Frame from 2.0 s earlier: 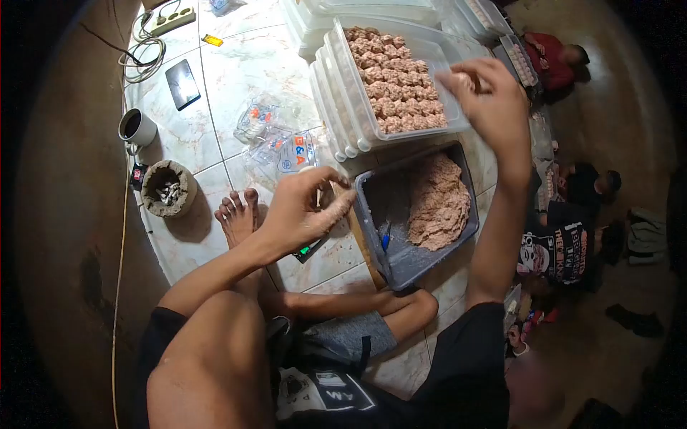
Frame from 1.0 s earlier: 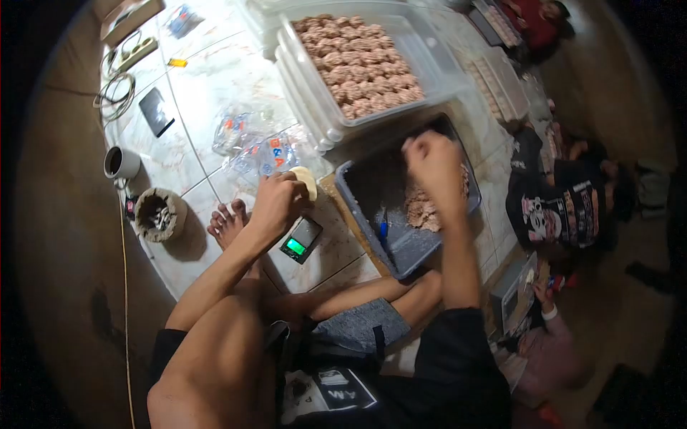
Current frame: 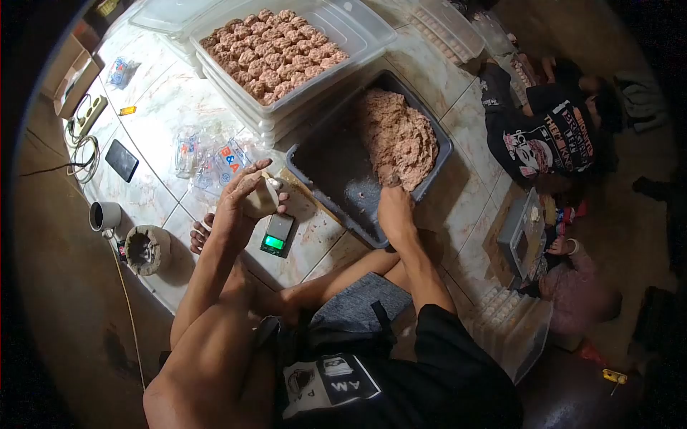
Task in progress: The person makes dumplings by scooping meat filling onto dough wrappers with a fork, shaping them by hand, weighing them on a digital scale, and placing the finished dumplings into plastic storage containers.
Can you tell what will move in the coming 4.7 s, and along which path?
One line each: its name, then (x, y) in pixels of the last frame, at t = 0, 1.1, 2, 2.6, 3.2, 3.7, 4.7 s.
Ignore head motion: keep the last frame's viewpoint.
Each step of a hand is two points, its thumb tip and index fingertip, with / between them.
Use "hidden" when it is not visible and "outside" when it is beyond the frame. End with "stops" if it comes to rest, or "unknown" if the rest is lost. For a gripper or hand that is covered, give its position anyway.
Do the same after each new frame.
blue-handled metal fork: (394, 183) (266, 204) (266, 204) (303, 180) (308, 185) (320, 184) (310, 210)
round dumpling wrapper with filling: (261, 197) (243, 188) (240, 192) (257, 201) (260, 196) (244, 190) (233, 196)
left hand: (254, 173)/(269, 164) (207, 161)/(251, 167) (183, 164)/(248, 154) (211, 163)/(251, 146) (273, 195)/(254, 172) (271, 194)/(254, 179) (280, 211)/(253, 194)
right hand: (387, 199)/(385, 200) (286, 219)/(271, 201) (288, 219)/(277, 203) (284, 193)/(292, 186) (309, 203)/(303, 197) (329, 205)/(320, 189) (322, 230)/(318, 226)

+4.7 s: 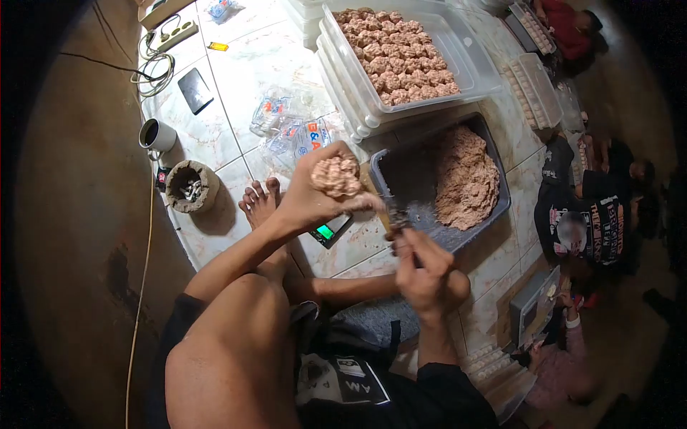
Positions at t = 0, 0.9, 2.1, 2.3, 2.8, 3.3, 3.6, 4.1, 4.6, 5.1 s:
blue-handled metal fork: (396, 218) (417, 218) (496, 223) (399, 238) (396, 219) (460, 201) (391, 238) (474, 222) (467, 221) (461, 220)
round dumpling wrapper with filling: (336, 176) (352, 182) (357, 199) (375, 215) (354, 197) (353, 201) (361, 214) (347, 190) (360, 215) (351, 216)
left hand: (379, 209)/(356, 182) (376, 196)/(354, 171) (382, 218)/(369, 208) (371, 225)/(377, 211) (372, 206)/(354, 193) (378, 220)/(371, 201) (377, 214)/(358, 206) (371, 202)/(351, 202) (348, 228)/(364, 212) (338, 228)/(348, 214)
right hand: (401, 240)/(399, 235) (426, 233)/(424, 236) (500, 223)/(501, 224) (414, 244)/(414, 239) (406, 228)/(407, 223) (465, 215)/(468, 207) (414, 241)/(415, 235) (475, 233)/(477, 229) (446, 225)/(444, 229) (446, 228)/(446, 225)

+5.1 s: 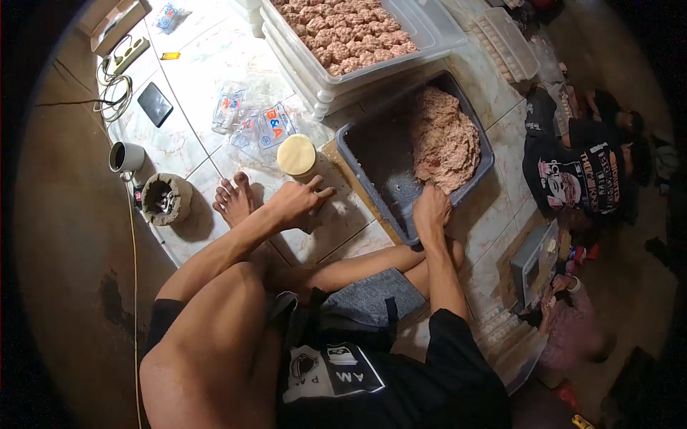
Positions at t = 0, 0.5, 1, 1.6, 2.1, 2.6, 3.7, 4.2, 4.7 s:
blue-handled metal fork: (441, 184) (435, 184) (415, 176) (357, 169) (352, 184) (336, 179) (368, 183) (423, 152) (414, 178)
round dumpling wrapper with filling: (296, 153) (300, 148) (275, 135) (324, 147) (301, 150) (286, 153) (324, 190) (291, 155) (306, 166)
left hand: (314, 212)/(322, 196) (302, 163)/(301, 148) (262, 119)/(271, 113) (290, 112)/(341, 133) (316, 137)/(325, 135) (237, 114)/(308, 114) (295, 134)/(342, 134) (323, 163)/(312, 159) (330, 184)/(320, 160)
right hand: (428, 195)/(428, 191) (437, 197)/(437, 194) (422, 185)/(419, 171) (359, 178)/(354, 162) (363, 200)/(364, 189) (338, 195)/(341, 189) (339, 178)/(347, 176) (420, 160)/(426, 164) (423, 185)/(425, 188)

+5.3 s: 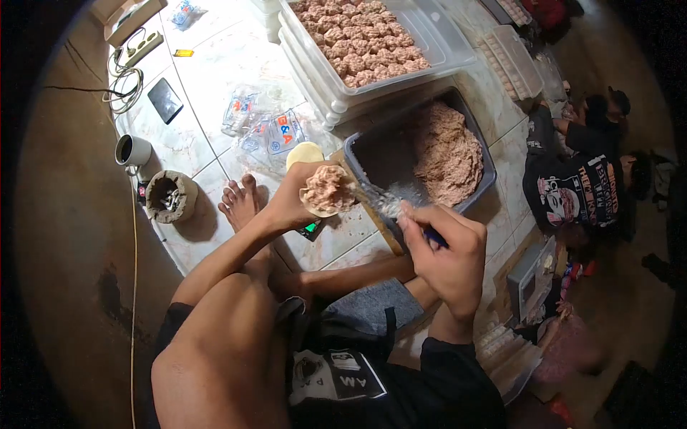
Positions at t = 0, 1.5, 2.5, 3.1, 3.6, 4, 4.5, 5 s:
blue-handled metal fork: (395, 209) (366, 202) (396, 187) (378, 202) (454, 165) (457, 196) (405, 199) (376, 213)
round dumpling wrapper with filling: (327, 189) (323, 188) (325, 168) (337, 190) (336, 187) (326, 197) (343, 177) (342, 186)
left hand: (343, 213)/(347, 188) (362, 214)/(342, 178) (354, 191)/(334, 172) (334, 203)/(334, 178) (350, 207)/(341, 185) (346, 214)/(337, 206) (358, 203)/(352, 179) (353, 195)/(344, 182)
right hand: (405, 217)/(406, 207) (359, 227)/(361, 223) (394, 199)/(400, 203) (383, 210)/(389, 219) (452, 166)/(452, 161) (455, 199)/(457, 192) (409, 205)/(412, 199) (394, 217)/(393, 212)

